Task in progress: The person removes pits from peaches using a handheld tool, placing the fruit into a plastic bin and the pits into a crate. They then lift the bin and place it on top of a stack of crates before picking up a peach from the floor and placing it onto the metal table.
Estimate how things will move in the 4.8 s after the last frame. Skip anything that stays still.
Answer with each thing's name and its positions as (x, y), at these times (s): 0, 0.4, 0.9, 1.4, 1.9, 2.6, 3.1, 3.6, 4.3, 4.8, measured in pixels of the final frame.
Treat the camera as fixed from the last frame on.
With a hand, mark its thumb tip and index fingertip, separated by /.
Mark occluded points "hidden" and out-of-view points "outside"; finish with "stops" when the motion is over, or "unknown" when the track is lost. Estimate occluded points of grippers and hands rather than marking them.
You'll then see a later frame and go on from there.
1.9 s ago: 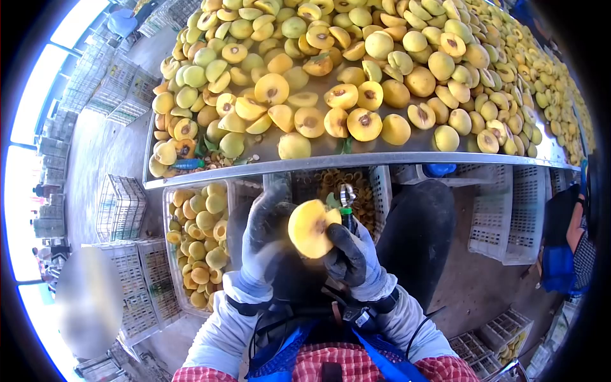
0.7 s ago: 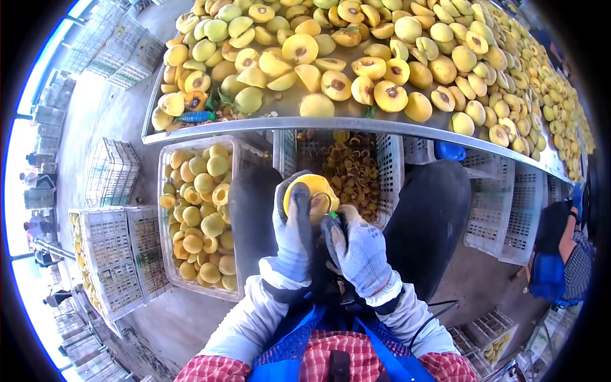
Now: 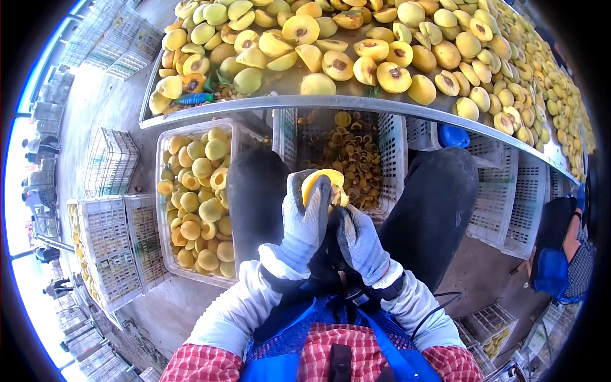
pitting tool with green collar: hidden hidden hidden (347, 210) (331, 203) (325, 212) (323, 210) (333, 194) (359, 169) (362, 191)
yellow peach half: (322, 186) (329, 176) (342, 181) (343, 183) (268, 195) (178, 257) hidden hidden hidden hidden
yellow peach half: (318, 85) (318, 85) (318, 85) (318, 85) (318, 85) (318, 85) (318, 85) (321, 83) (333, 154) (321, 185)
left hand: (322, 183)/(317, 174) (332, 174)/(320, 159) (349, 178)/(340, 152) (343, 172)/(354, 163) (255, 182)/(266, 174) (184, 257)/(168, 252) (182, 239)/(170, 236) (334, 91)/(299, 83) (346, 159)/(338, 124) (328, 168)/(325, 157)
right hand: (334, 221)/(331, 208) (346, 205)/(346, 191) (350, 208)/(335, 221) (359, 200)/(349, 229) (347, 195)/(329, 225) (331, 199)/(316, 222) (331, 205)/(314, 225) (337, 189)/(323, 214) (353, 173)/(343, 180) (350, 203)/(358, 191)

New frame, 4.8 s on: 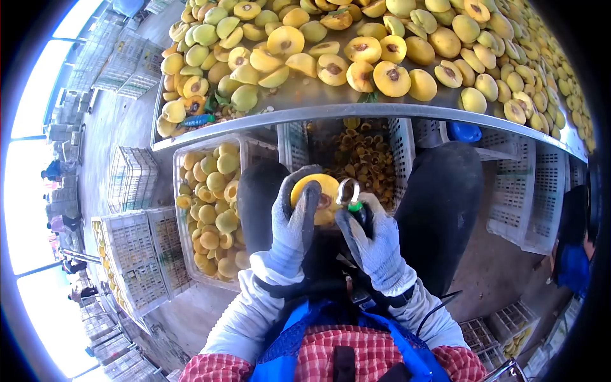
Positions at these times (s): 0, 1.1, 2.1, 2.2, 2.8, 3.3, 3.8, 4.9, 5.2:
pitting tool with green collar: (354, 204) (340, 215) (325, 200) (324, 197) (322, 189) (310, 228) (324, 209) (341, 206) hidden
greenish peach half: (244, 97) (244, 97) (244, 97) (248, 92) (298, 174) (309, 197) (230, 224) (181, 251) (189, 245)
left hand: (315, 185)/(315, 173) (293, 208)/(296, 195) (226, 104)/(207, 98) (258, 98)/(231, 95) (293, 171)/(302, 147) (304, 188)/(323, 180) (201, 222)/(224, 213) (183, 244)/(170, 245) (189, 247)/(174, 248)
right hand: (341, 218)/(350, 205) (354, 207)/(339, 236) (328, 199)/(316, 228) (329, 197)/(318, 225) (310, 198)/(315, 189) (321, 210)/(318, 259) (337, 196)/(312, 219) (346, 198)/(332, 221) (343, 201)/(331, 223)

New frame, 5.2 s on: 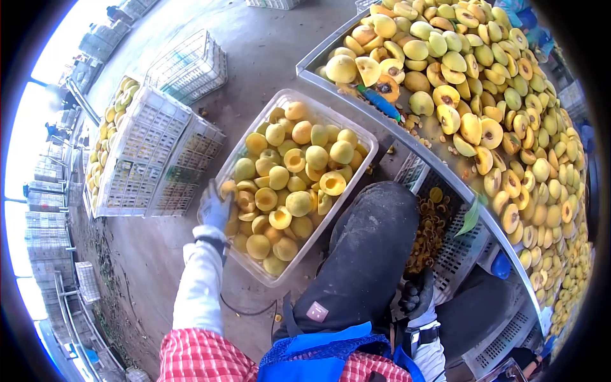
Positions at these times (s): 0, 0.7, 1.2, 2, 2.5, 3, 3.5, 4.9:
left hand: (230, 193)/(210, 181) (230, 236)/(240, 242) (230, 239)/(237, 244) (234, 244)/(236, 252) (242, 246)/(247, 256) (316, 202)/(308, 174) (319, 178)/(318, 157) (321, 135)/(319, 119)
right hand: (429, 269)/(408, 278) (431, 278)/(404, 287) (422, 274)/(412, 293) (422, 284)/(404, 294) (420, 290)/(404, 300) (419, 280)/(402, 289) (417, 277)/(406, 280) (418, 266)/(407, 271)

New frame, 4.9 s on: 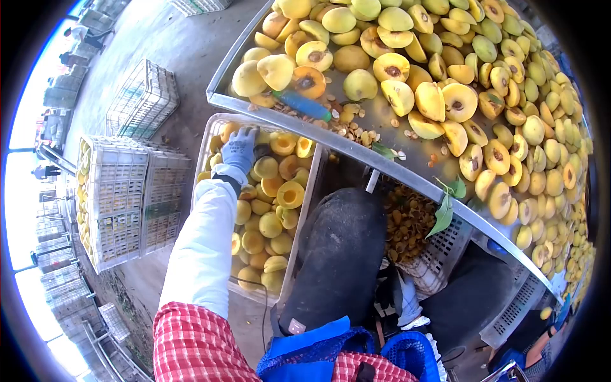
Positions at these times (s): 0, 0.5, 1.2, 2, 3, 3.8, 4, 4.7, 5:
left hand: (262, 147)/(256, 130) (275, 182)/(267, 157) (299, 160)/(288, 131) (294, 187)/(282, 170) (274, 215)/(267, 200) (222, 148)/(201, 132) (224, 154)/(205, 139) (229, 140)/(210, 128) (231, 149)/(222, 148)
right hand: (392, 268)/(381, 275) (389, 270)/(381, 272) (391, 264)/(381, 269) (389, 268)/(380, 270) (392, 267)/(382, 269) (390, 267)/(383, 266) (385, 261)/(378, 261) stops

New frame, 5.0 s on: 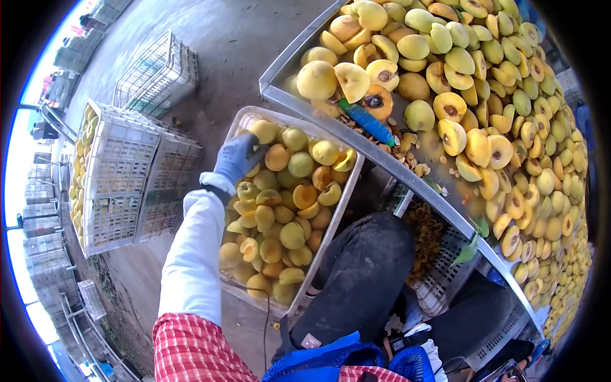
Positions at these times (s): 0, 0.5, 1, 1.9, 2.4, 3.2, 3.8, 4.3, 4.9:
left hand: (265, 149)/(254, 145) (269, 131)/(259, 139) (256, 135)/(260, 115) (245, 126)/(242, 110) (263, 121)/(254, 125) (298, 198)/(288, 175) (307, 254)/(303, 245) (332, 216)/(332, 199) (242, 252)/(228, 236)

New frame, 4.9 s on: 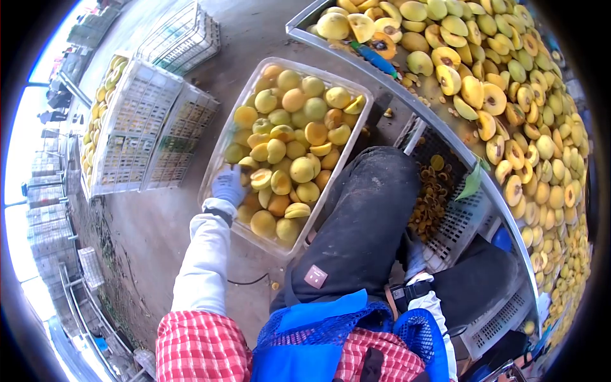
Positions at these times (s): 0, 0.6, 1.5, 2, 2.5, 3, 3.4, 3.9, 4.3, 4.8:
left hand: (251, 184)/(239, 167) (337, 157)/(335, 135) (279, 198)/(261, 170) (336, 122)/(334, 105) (347, 113)/(336, 89) (291, 136)/(290, 116) (314, 151)/(303, 123) (287, 170)/(280, 146) (296, 206)/(295, 192) (264, 235)/(272, 223)

